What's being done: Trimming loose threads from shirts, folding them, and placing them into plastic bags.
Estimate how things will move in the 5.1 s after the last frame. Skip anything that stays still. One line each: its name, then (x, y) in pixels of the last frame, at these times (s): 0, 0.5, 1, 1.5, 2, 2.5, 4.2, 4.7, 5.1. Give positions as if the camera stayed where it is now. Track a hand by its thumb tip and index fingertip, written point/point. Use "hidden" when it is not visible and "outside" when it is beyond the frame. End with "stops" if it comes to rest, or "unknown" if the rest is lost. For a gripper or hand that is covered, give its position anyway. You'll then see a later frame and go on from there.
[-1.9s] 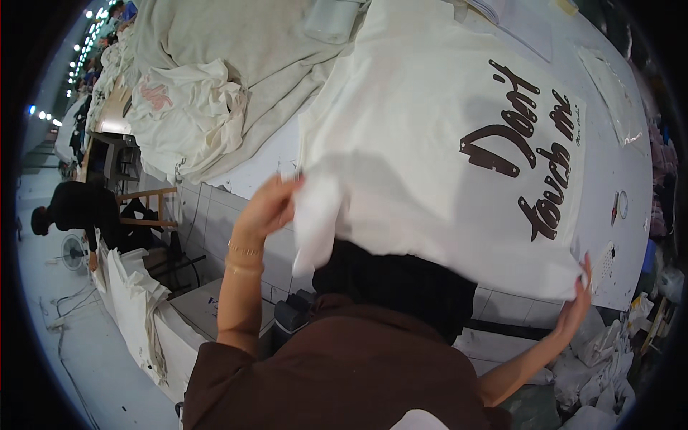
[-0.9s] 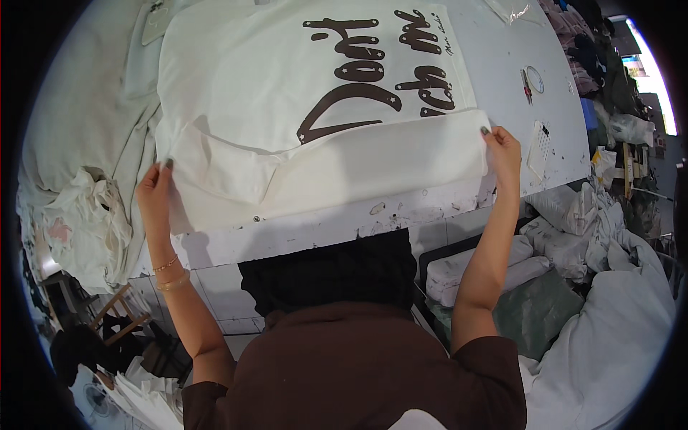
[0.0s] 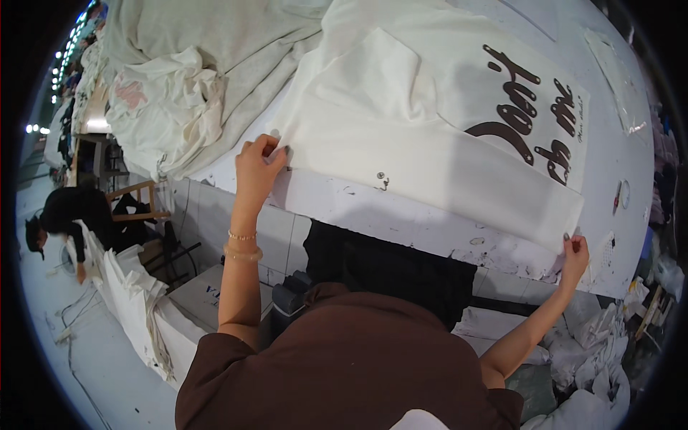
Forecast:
white printed T-shirt: (435, 124) (435, 112) (438, 110) (445, 115) (460, 135) (454, 140) (457, 169) (448, 166) (450, 160)
left hand: (283, 151)/(276, 143) (336, 120)/(357, 118) (338, 105)/(342, 108) (272, 133)/(259, 130) (258, 176)/(255, 173) outside (365, 66)/(355, 37) (329, 56)/(326, 43) (323, 90)/(332, 86)
right hand: (567, 237)/(571, 239) (415, 83)/(419, 72) (433, 173)/(408, 163) (537, 192)/(545, 170) (559, 262)/(570, 256) (582, 105)/(578, 96) (555, 169)/(574, 159) (568, 177)/(582, 165) (472, 122)/(479, 114)

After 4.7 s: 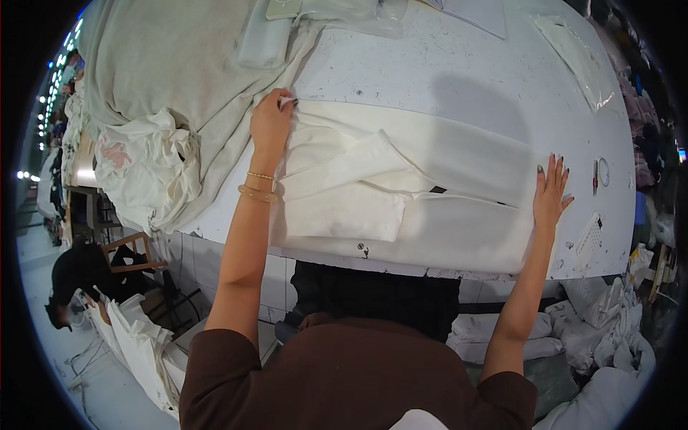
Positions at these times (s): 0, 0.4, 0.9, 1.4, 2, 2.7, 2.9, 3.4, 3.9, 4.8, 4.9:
white printed T-shirt: (414, 188) (409, 185) (398, 186) (408, 185) (408, 186) (431, 190) (433, 188) (431, 192) (431, 185) (443, 159) (446, 159)
left hand: (288, 102)/(284, 91) (283, 140)/(291, 134) (294, 182)/(301, 167) (300, 135)/(301, 106) (303, 151)/(308, 131) (427, 215)/(442, 177) (433, 224)/(447, 190) (406, 211)/(418, 161) (368, 214)/(365, 161) (425, 278)/(436, 238) (423, 278)/(434, 238)
right hand: (540, 171)/(554, 155) (428, 143)/(433, 134) (418, 182)/(405, 171) (412, 129)/(415, 130) (404, 130)/(413, 127) (570, 200)/(569, 202) (562, 209)/(561, 215) (562, 211)/(560, 217) (569, 209)/(566, 201) (395, 141)/(403, 132) (391, 144)/(401, 135)

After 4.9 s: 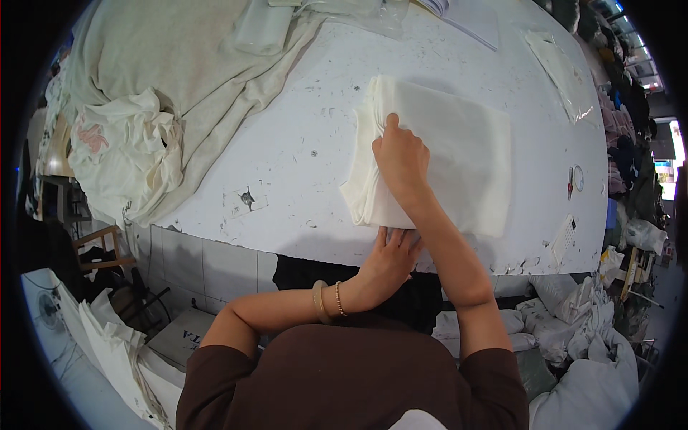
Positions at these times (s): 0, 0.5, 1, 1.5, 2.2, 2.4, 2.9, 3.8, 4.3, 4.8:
white printed T-shirt: (435, 159) (424, 163) (415, 165) (420, 165) (420, 165) (415, 169) (404, 166) (409, 164) stops
left hand: (408, 274)/(420, 235) (404, 86)/(397, 73) (334, 187)/(326, 194) (372, 67)/(368, 64) (469, 122)/(474, 97) (450, 105)/(453, 74) unknown
right hand: (383, 141)/(392, 133) (501, 225)/(502, 223) (446, 146)/(461, 118) (355, 229)/(351, 203) (347, 236)/(340, 211) (486, 155)/(484, 143) (485, 109)/(485, 109) (538, 189)/(538, 187) (432, 156)/(442, 130) unknown

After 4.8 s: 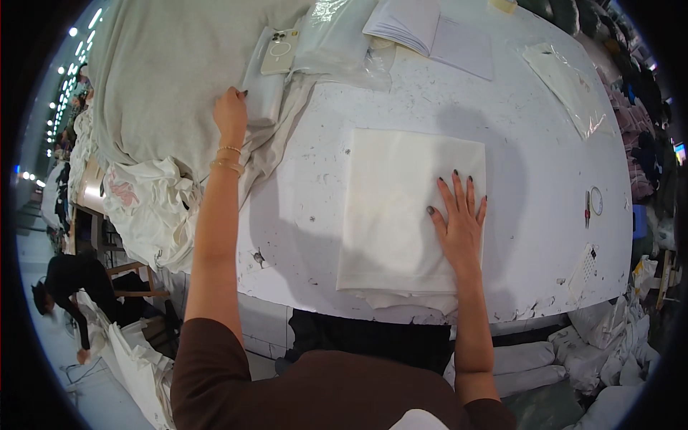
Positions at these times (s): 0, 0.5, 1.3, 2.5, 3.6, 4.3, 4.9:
clear plastic bag: hidden hidden hidden (371, 131) (412, 188) (403, 194) (430, 204)
left hand: (243, 93)/(237, 94) (256, 96)/(239, 96) (235, 83)/(235, 85) (298, 71)/(346, 51) (392, 222)/(400, 217) (399, 243)/(399, 240) (394, 262)/(395, 256)

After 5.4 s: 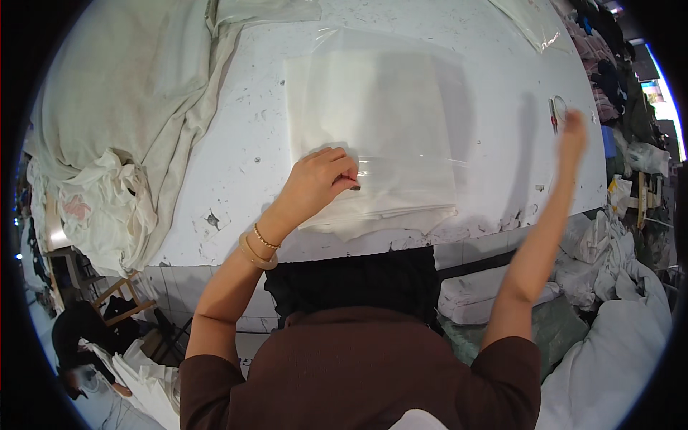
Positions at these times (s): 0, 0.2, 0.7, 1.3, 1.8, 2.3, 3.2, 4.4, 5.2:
white printed T-shirt: (371, 138) (371, 138) (371, 138) (371, 138) (379, 134) (379, 140) (370, 137) (360, 131) (374, 162)
clear plastic bag: (387, 113) (374, 113) (392, 109) (363, 32) (385, 18) (388, 20) (375, 57) (373, 8) (361, 36)
left hand: (354, 184)/(347, 178) (349, 183)/(347, 177) (357, 172)/(361, 168) (284, 81)/(283, 72) (325, 46)/(342, 41) (334, 47)/(357, 43) (331, 120)/(346, 111) (320, 40)/(341, 24) (302, 114)/(291, 108)
right hand: (566, 116)/(562, 112) (614, 193)/(629, 198) (391, 175)/(391, 172) (443, 89)/(447, 83) (437, 73)/(442, 81) (427, 91)/(428, 84) (389, 33)/(392, 33) (396, 69)/(391, 54) (341, 77)/(335, 65)

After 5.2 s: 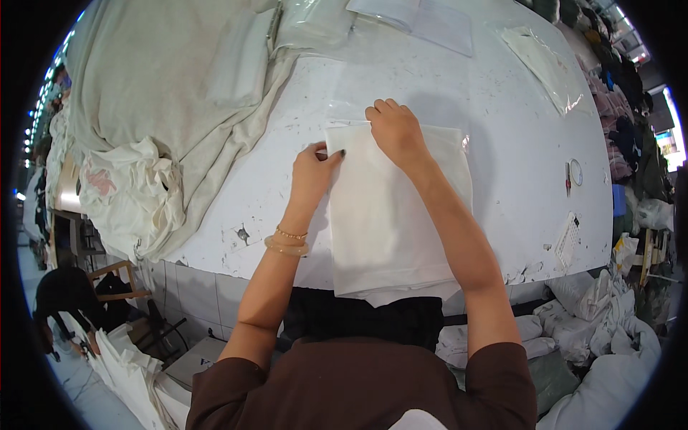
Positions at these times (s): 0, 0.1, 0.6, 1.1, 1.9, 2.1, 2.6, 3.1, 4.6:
white printed T-shirt: (398, 210) (397, 209) (402, 204) (406, 201) (401, 199) (403, 199) (402, 202) (427, 196) (428, 188)
clear plastic bag: (403, 91) (400, 90) (406, 85) (404, 83) (398, 92) (405, 96) (418, 97) (418, 97) (437, 153)
left hand: (337, 155)/(326, 146) (345, 148)/(345, 151) (352, 139)/(350, 138) (337, 125)/(343, 135) (429, 176)/(434, 150) (439, 177)/(440, 146) (342, 220)/(335, 216) (414, 208)/(405, 233) (355, 136)/(349, 131)
right hand: (377, 125)/(373, 113) (373, 121)/(372, 117) (382, 136)/(380, 135) (345, 176)/(362, 174) (465, 140)/(461, 146) (475, 154)/(474, 160) (462, 247)/(459, 226) (432, 242)/(445, 238) (448, 246)/(454, 234)

